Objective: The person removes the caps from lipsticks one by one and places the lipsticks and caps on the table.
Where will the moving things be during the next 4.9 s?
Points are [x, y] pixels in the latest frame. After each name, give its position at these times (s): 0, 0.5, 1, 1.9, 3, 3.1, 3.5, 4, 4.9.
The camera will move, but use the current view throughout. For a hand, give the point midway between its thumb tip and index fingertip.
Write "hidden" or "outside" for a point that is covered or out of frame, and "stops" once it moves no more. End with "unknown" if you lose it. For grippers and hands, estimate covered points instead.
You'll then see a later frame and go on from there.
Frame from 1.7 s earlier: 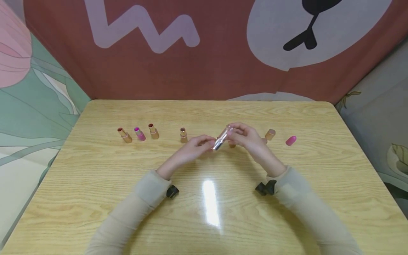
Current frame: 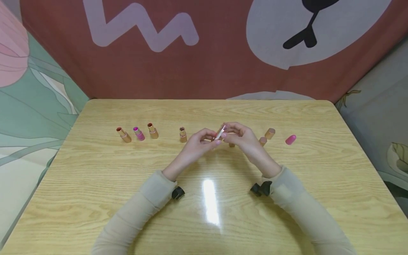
shiny gold lipstick tube with red tip: [216, 140] [216, 139] [219, 141] [207, 136] [171, 126] [170, 126] [169, 128] [170, 130] [171, 133]
translucent peach lipstick cap: [222, 130] [223, 131] [227, 128] [236, 121] [247, 119] [247, 119] [251, 119] [260, 118] [287, 118]
left hand: [221, 139] [222, 139] [222, 140] [210, 136] [174, 125] [172, 126] [171, 127] [172, 129] [173, 133]
right hand: [225, 130] [226, 131] [229, 128] [241, 119] [251, 116] [251, 116] [254, 116] [263, 116] [290, 116]

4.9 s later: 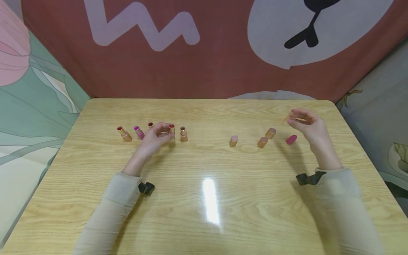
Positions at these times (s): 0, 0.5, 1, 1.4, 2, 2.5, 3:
translucent peach lipstick cap: [288, 118] [296, 121] [303, 127] [304, 131] [304, 133] stops
right hand: [291, 116] [299, 119] [305, 123] [305, 127] [306, 131] stops

